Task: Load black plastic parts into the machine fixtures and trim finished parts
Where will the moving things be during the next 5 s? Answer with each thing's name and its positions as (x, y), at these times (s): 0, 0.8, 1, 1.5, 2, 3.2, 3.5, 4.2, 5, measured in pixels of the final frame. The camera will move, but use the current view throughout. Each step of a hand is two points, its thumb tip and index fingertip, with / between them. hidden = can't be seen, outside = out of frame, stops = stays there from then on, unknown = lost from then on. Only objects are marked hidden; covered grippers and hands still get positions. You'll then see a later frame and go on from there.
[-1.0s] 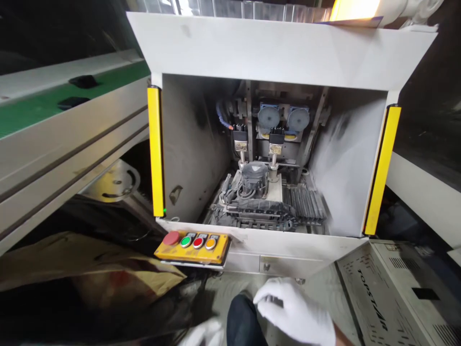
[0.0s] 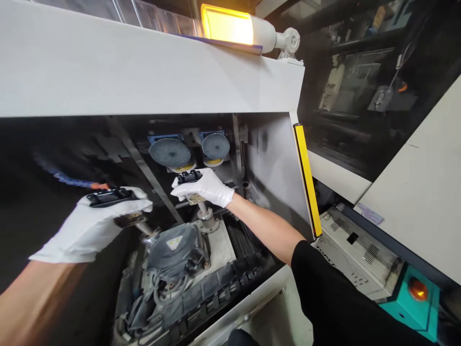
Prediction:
black plastic part: (110, 199) (99, 187) (101, 187) (71, 188) hidden hidden hidden hidden hidden
black plastic part: (189, 179) (186, 177) (181, 176) (169, 168) outside hidden hidden hidden hidden
left hand: (152, 201)/(144, 203) (153, 191)/(140, 188) (154, 190)/(142, 185) (126, 173)/(121, 178) unknown
right hand: (161, 198)/(176, 187) (165, 190)/(175, 185) (165, 191)/(175, 185) (152, 175)/(160, 171) outside unknown

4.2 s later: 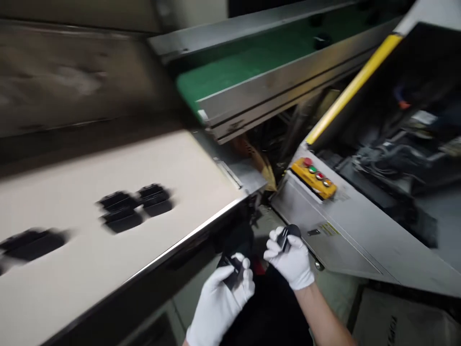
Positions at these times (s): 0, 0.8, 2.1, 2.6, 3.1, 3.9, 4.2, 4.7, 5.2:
black plastic part: (231, 271) (418, 108) (427, 118) (417, 118) (422, 118) hidden hidden hidden hidden
black plastic part: (288, 237) outside outside outside outside hidden hidden hidden hidden
left hand: (234, 267)/(235, 259) (439, 108)/(426, 111) (449, 110)/(443, 119) (438, 109)/(431, 116) (429, 104)/(420, 114) (201, 286)/(201, 289) (205, 287)/(206, 291) outside outside
right hand: (289, 239)/(283, 235) outside outside outside outside (302, 176)/(305, 177) (302, 175)/(306, 177) (299, 176)/(303, 178) (243, 206)/(249, 204)

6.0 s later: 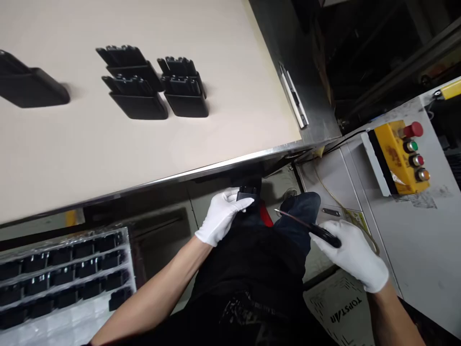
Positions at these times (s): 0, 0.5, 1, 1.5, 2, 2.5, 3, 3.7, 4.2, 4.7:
black plastic part: (247, 198) (227, 195) (218, 202) (218, 210) (210, 204) (177, 231) hidden hidden hidden hidden
black plastic part: (30, 83) (30, 83) (30, 83) (30, 83) (30, 83) (30, 83) (30, 83) (30, 83) (3, 77) (225, 204)
black air blow gun with thin metal nozzle: (323, 235) (293, 235) (293, 233) (290, 227) (297, 229) (299, 204) (272, 197) (275, 195) (283, 209) (301, 227)
left hand: (256, 199)/(247, 193) (224, 198)/(225, 195) (214, 205)/(215, 207) (220, 218)/(228, 206) (214, 206)/(200, 193) (151, 248)/(151, 227) unknown
right hand: (313, 233)/(321, 238) (283, 231)/(300, 243) (280, 234)/(303, 245) (282, 229)/(299, 236) (287, 228)/(302, 235) (292, 207)/(288, 200) (267, 202)/(263, 194) (266, 201)/(265, 193) (274, 213)/(271, 206) (295, 228)/(302, 229)

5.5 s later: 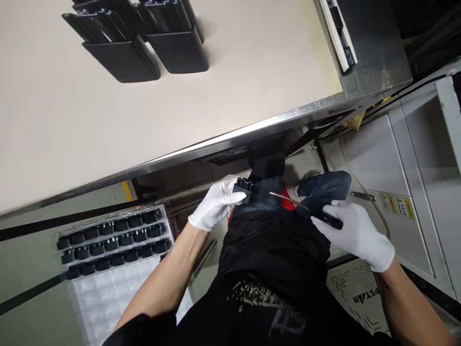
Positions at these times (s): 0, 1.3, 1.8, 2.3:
black plastic part: (242, 190) (232, 189) (215, 208) (181, 222)
black air blow gun with thin metal nozzle: (326, 218) (334, 226) (443, 116) hidden
left hand: (248, 196)/(243, 187) (238, 201)/(224, 181) (211, 213)/(216, 201) (174, 227)/(181, 223)
right hand: (314, 215)/(330, 228) (322, 225)/(335, 233) (376, 121)/(381, 111) (328, 151)/(335, 141)

